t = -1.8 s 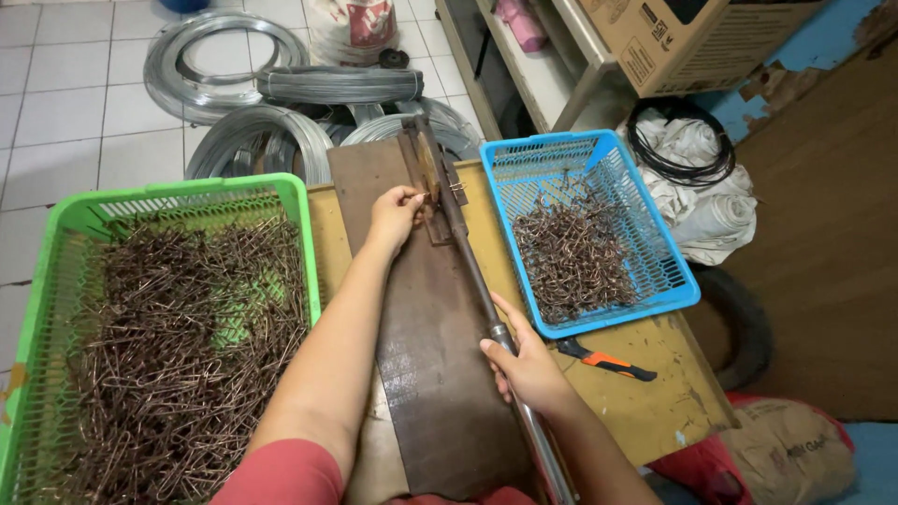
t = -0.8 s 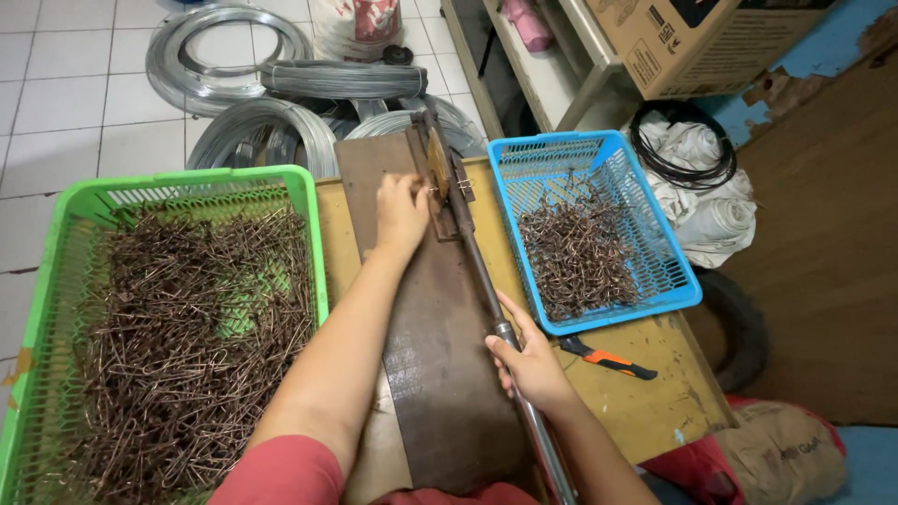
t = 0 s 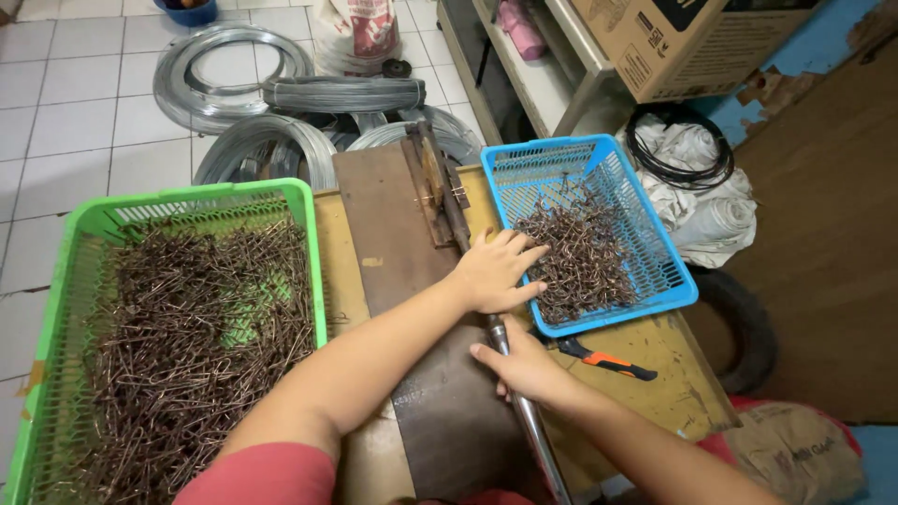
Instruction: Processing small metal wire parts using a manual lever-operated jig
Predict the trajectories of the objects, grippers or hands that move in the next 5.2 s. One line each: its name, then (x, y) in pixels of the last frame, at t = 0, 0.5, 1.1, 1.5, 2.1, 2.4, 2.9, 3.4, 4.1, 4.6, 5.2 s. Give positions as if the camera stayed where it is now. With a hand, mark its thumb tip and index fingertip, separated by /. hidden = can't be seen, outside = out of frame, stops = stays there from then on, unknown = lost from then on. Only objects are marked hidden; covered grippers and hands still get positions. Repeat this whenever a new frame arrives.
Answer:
long steel jig lever: (497, 325) (495, 328) (499, 335) (497, 336) (497, 333) (504, 329) (514, 310) (501, 331) (498, 343) (496, 336) (497, 335)
small bent copper wire piece: (429, 198) (429, 198) (429, 198) (429, 198) (424, 196) (429, 198) (434, 221) (434, 212) (500, 245) (554, 272) hidden
left hand: (544, 288)/(543, 250) (543, 291)/(547, 246) (542, 296)/(550, 248) (545, 300)/(548, 250) (413, 202)/(414, 187) (420, 200)/(423, 200) (427, 221)/(430, 223) (431, 203)/(428, 203) (514, 359)/(514, 354) (539, 287)/(545, 267) (363, 266)/(364, 254)
right hand: (472, 348)/(484, 328) (482, 344)/(486, 325) (486, 341)/(497, 339) (484, 336)/(493, 334) (481, 341)/(493, 317) (494, 330)/(507, 297) (497, 316)/(511, 277) (483, 338)/(496, 304) (478, 346)/(478, 324) (481, 338)/(487, 323) (476, 339)/(487, 319)

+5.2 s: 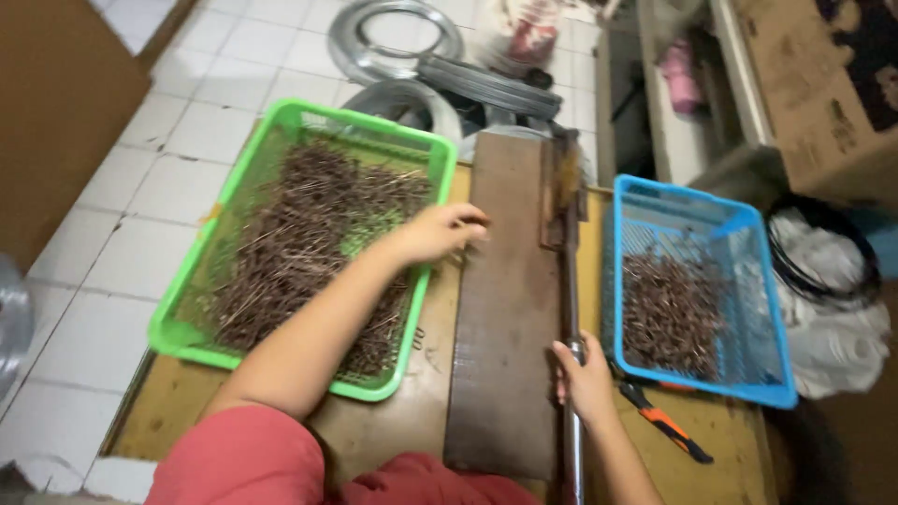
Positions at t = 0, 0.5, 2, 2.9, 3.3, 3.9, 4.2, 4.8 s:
long steel jig lever: (575, 349) (584, 348) (586, 346) (585, 350) (585, 347) (586, 346) (585, 345) (597, 336)
small bent copper wire piece: hidden hidden hidden hidden hidden (366, 169) (385, 176) (460, 205)
left hand: (487, 233)/(490, 224) (383, 214)/(378, 182) (365, 228)/(395, 231) (401, 222)/(402, 207) (416, 247)/(409, 244) (375, 190)/(378, 177) (382, 188)/(385, 174) (445, 218)/(447, 199)
right hand: (555, 343)/(570, 332) (567, 345)/(576, 336) (568, 341)/(577, 337) (566, 345)/(575, 343) (568, 343)/(575, 342) (567, 342)/(574, 340) (568, 342)/(575, 342) (584, 337)/(596, 312)

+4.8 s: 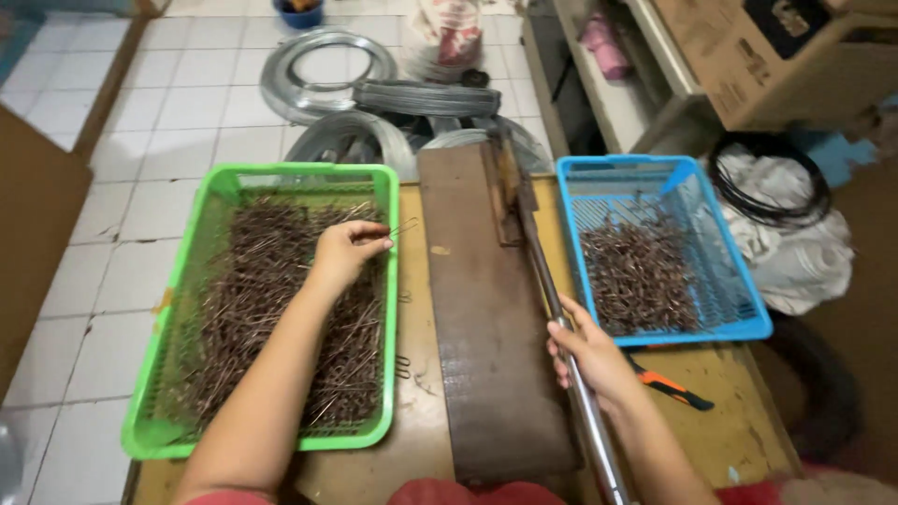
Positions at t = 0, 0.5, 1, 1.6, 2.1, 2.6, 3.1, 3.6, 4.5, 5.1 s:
long steel jig lever: (563, 321) (586, 243) (587, 252) (584, 261) (579, 284) (567, 324) (570, 319) (562, 330) (557, 331) (559, 337)
small bent copper wire piece: (401, 229) (476, 207) (496, 201) (504, 201) (505, 201) (506, 203) (502, 202) (503, 201) (508, 200) (516, 194)
left hand: (390, 246)/(387, 226) (468, 211)/(466, 198) (492, 206)/(490, 195) (500, 205)/(495, 195) (498, 206)/(494, 195) (501, 204)/(497, 194) (495, 205)/(495, 198) (495, 205)/(498, 202) (498, 205)/(500, 201) (582, 243)/(594, 204)
right hand: (550, 327)/(557, 298) (584, 242)/(564, 235) (582, 251)/(566, 237) (579, 263)/(569, 247) (581, 281)/(570, 266) (555, 331)/(558, 299) (555, 328)/(558, 295) (547, 337)/(556, 302) (548, 327)/(554, 300) (548, 332)/(557, 311)

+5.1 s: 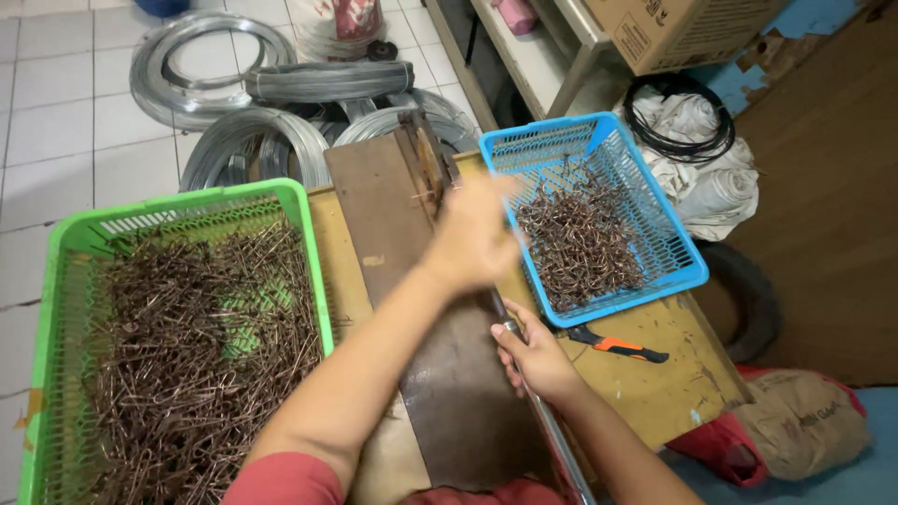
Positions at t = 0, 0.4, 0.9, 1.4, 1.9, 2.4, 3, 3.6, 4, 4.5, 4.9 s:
long steel jig lever: (509, 328) (509, 331) (506, 333) (505, 336) (507, 332) (502, 319) (507, 339) (529, 277) (513, 327) (505, 341) (503, 339)
small bent copper wire piece: (424, 195) (424, 195) (424, 195) (424, 195) (424, 195) (424, 195) (427, 202) (447, 238) (433, 216) (455, 222) (545, 250)
left hand: (513, 233)/(517, 190) (573, 314)/(580, 256) (570, 310)/(577, 254) (568, 310)/(577, 260) (569, 306)/(575, 256) (523, 255)/(524, 224) (417, 208)/(417, 188) (444, 232)/(445, 230) (431, 197)/(431, 212) (455, 211)/(449, 209) (529, 240)/(523, 218)
right hand: (498, 328)/(503, 301) (473, 346)/(499, 364) (486, 340)/(499, 324) (489, 343)/(497, 322) (490, 338)/(497, 316) (492, 328)/(501, 326) (486, 353)/(500, 328) (530, 260)/(520, 244) (497, 338)/(503, 298) (495, 354)/(499, 296) (493, 357)/(494, 305)

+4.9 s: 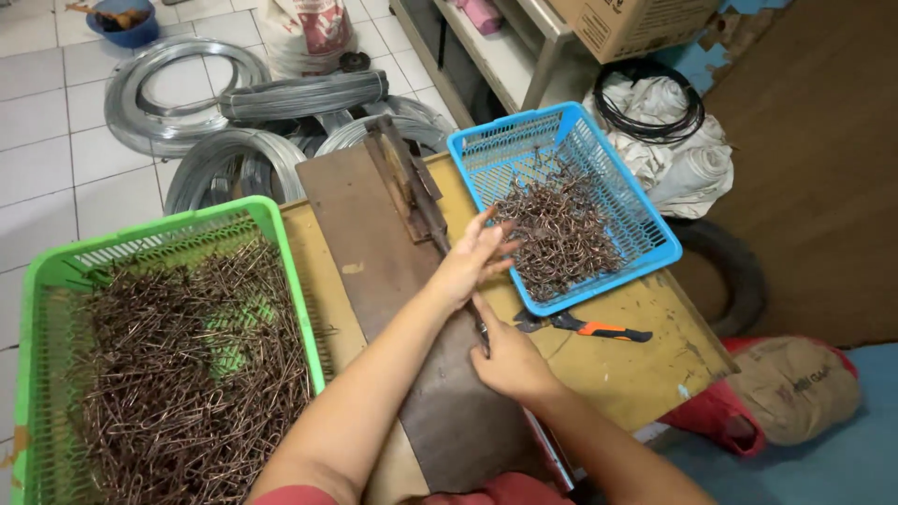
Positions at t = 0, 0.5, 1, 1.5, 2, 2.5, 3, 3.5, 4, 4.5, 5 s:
left hand: (500, 230)/(495, 209) (511, 273)/(508, 252) (278, 286)/(245, 250) (272, 338)/(264, 319) (283, 344)/(285, 328) (278, 352)/(270, 335) (283, 338)/(266, 337) (270, 304)/(252, 328) (263, 300)/(264, 293) (269, 334)/(279, 325) (250, 318)/(275, 319)
right hand: (477, 348)/(474, 297) (474, 339)/(476, 315) (477, 339)/(473, 281) (478, 336)/(476, 278) (479, 339)/(477, 282) stops

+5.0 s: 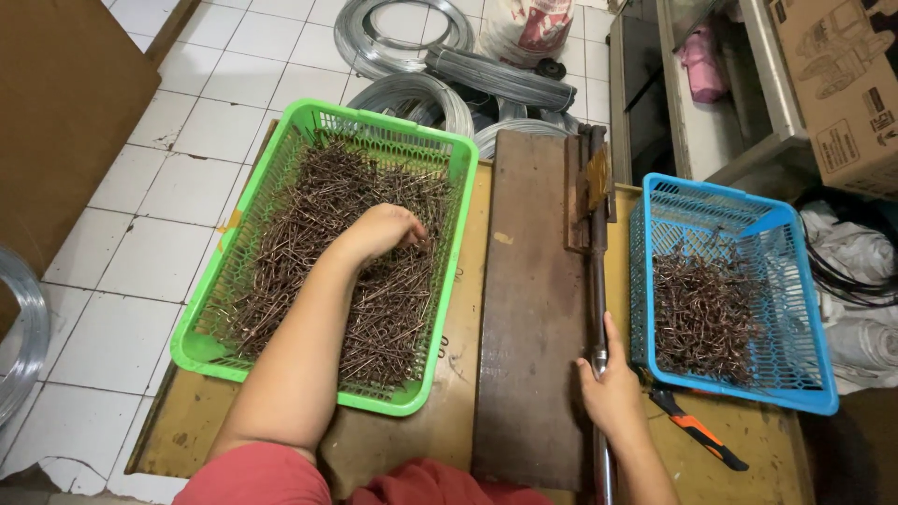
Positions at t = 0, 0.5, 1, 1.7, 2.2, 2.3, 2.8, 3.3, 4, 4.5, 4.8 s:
long steel jig lever: (600, 359) (598, 358) (607, 356) (652, 324) (623, 348) (622, 350) (622, 346) (615, 346) (611, 346) stops
small bent copper wire piece: (424, 240) (421, 224) (488, 228) (572, 207) (573, 204) (575, 206) (577, 207) (577, 206) (577, 206) (588, 201) (588, 201)
left hand: (411, 226)/(426, 237) (425, 226)/(422, 212) (484, 223)/(487, 220) (564, 206)/(563, 203) (568, 202)/(568, 191) (572, 201)/(568, 192) (571, 206)/(567, 207) (571, 205)/(568, 204) (570, 206)/(568, 205) (675, 294)/(691, 245) (685, 346)/(708, 297)
right hand: (583, 364)/(609, 314) (582, 362)/(608, 312) (588, 363)/(614, 306) (633, 343)/(651, 275) (605, 360)/(625, 306) (605, 360)/(624, 308) (605, 355)/(624, 306) (596, 355)/(619, 308) (592, 354)/(614, 309) (586, 357)/(609, 314) (593, 353)/(596, 330)

